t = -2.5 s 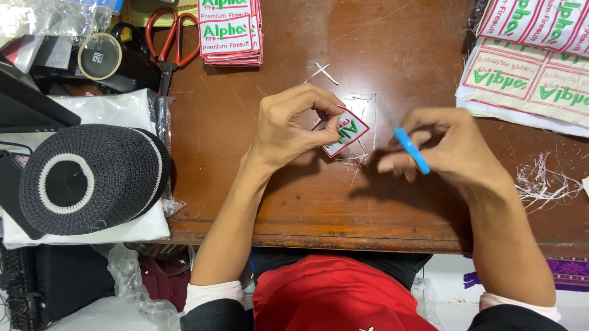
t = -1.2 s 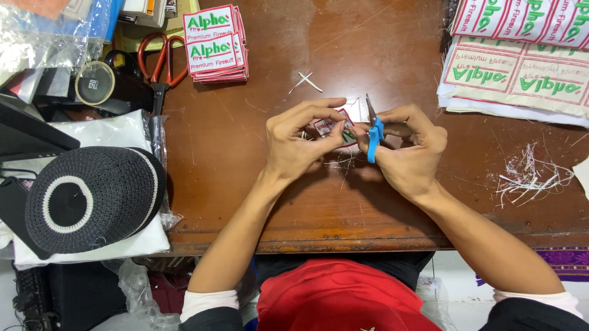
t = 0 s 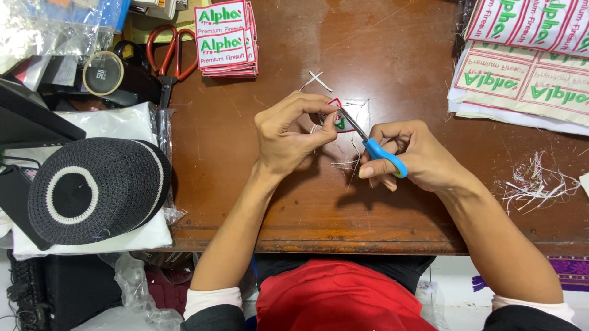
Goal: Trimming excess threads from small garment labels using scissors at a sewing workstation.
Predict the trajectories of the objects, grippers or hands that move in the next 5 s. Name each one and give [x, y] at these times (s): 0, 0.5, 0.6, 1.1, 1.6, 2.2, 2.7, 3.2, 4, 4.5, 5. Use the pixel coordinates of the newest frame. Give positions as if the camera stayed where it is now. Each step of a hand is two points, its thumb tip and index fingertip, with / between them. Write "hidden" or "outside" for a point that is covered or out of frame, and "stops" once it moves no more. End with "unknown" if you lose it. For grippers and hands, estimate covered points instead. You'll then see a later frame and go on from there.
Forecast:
blue-handled scissors: [371, 145] [370, 145] [374, 146] [371, 145] [373, 145] [372, 146] [401, 112] [412, 99] [370, 138] [363, 143] [361, 141]
white Alpha label with red border: [337, 118] [335, 115] [334, 113] [338, 116] [339, 124] [338, 124] [345, 131] [358, 123] [324, 136] stops
left hand: [339, 112]/[336, 111] [335, 107]/[334, 107] [332, 105]/[331, 105] [337, 109]/[337, 107] [334, 112]/[330, 107] [335, 113]/[331, 108] [348, 122]/[345, 114] [327, 117]/[319, 98] [338, 119]/[337, 105] [332, 114]/[330, 106] [332, 112]/[332, 105]
right hand: [361, 175]/[369, 167] [359, 177]/[367, 166] [365, 181]/[371, 167] [360, 177]/[369, 166] [366, 178]/[371, 168] [361, 180]/[368, 165] [368, 129]/[385, 113] [382, 117]/[403, 104] [356, 171]/[366, 150] [351, 174]/[359, 154] [345, 168]/[358, 153]

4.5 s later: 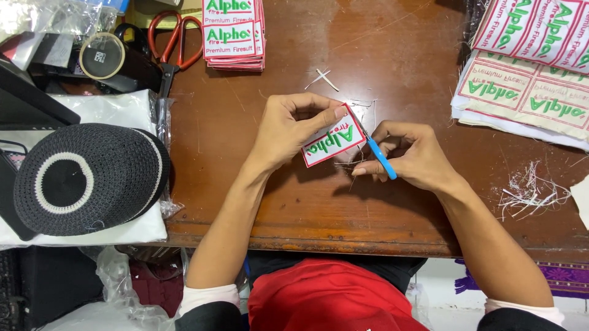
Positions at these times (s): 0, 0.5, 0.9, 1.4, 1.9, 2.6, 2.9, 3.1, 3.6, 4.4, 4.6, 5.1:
blue-handled scissors: [372, 143] [370, 142] [369, 141] [370, 141] [370, 142] [371, 142] [370, 142] [370, 142] [371, 142] [370, 143] [370, 144] [394, 126]
right hand: [358, 174]/[366, 155] [353, 168]/[366, 153] [352, 167]/[367, 155] [352, 168]/[366, 155] [347, 169]/[364, 155] [348, 169]/[364, 155] [350, 164]/[366, 153] [347, 167]/[363, 155] [350, 170]/[366, 154] [346, 170]/[363, 155] [349, 164]/[365, 153] [367, 150]/[377, 136]

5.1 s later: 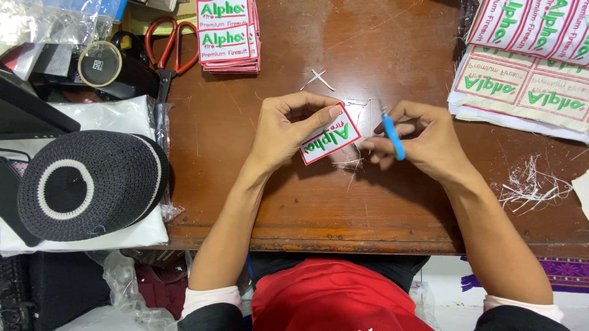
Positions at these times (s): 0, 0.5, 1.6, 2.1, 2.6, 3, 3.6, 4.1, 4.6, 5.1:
blue-handled scissors: [387, 124] [387, 118] [401, 110] [414, 102] [416, 103] [414, 105] [427, 96] [398, 116] [412, 111] [364, 130]
white Alpha label with red border: [329, 134] [338, 145] [347, 137] [346, 110] [352, 106] [354, 103] [371, 110] [353, 131] [354, 94] [369, 111]
left hand: [343, 111]/[341, 101] [354, 117]/[350, 110] [353, 132]/[352, 119] [355, 126]/[363, 122] [319, 112]/[336, 70] [323, 124]/[336, 67] [346, 123]/[359, 133] [353, 113]/[352, 105] [335, 97]/[315, 60] [366, 122]/[357, 131]
right hand: [362, 149]/[372, 135] [359, 135]/[378, 120] [370, 126]/[390, 112] [382, 118]/[392, 113] [382, 124]/[409, 113] [383, 117]/[407, 104] [389, 112]/[408, 101] [370, 129]/[391, 115] [383, 128]/[407, 109] [362, 147]/[379, 145]

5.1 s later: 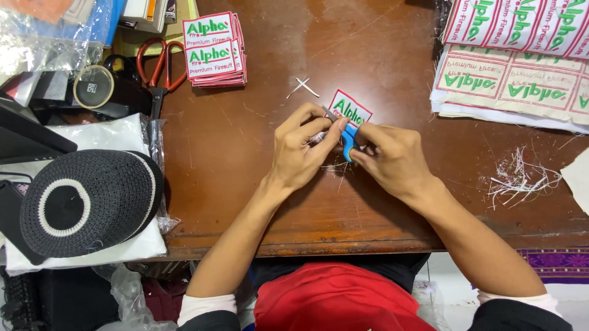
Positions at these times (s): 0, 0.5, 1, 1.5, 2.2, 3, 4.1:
blue-handled scissors: [347, 131] [360, 115] [335, 143] [334, 145] [339, 142] stops
white Alpha label with red border: [346, 113] [325, 83] [323, 83] [321, 87] [308, 109] [318, 122] [316, 143]
left hand: [343, 124]/[337, 133] [311, 100]/[309, 83] [311, 100]/[279, 53] [306, 101]/[281, 57] [318, 122]/[309, 85] [314, 101]/[299, 73] [320, 123]/[315, 115]
right hand: [346, 149]/[362, 145] [349, 138]/[352, 111] [325, 169]/[322, 149] [328, 168]/[322, 154] [335, 164]/[332, 144] [339, 161]/[333, 146] [343, 165]/[336, 152]

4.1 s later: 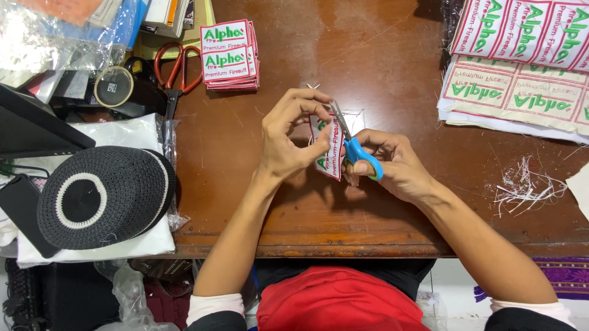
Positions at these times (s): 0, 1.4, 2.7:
white Alpha label with red border: [328, 145] [326, 127] [344, 114]
left hand: [331, 127]/[327, 119] [323, 109]/[322, 107] [318, 105]/[322, 102]
right hand: [353, 167]/[346, 156] [359, 158]/[349, 155] [351, 151]/[332, 156]

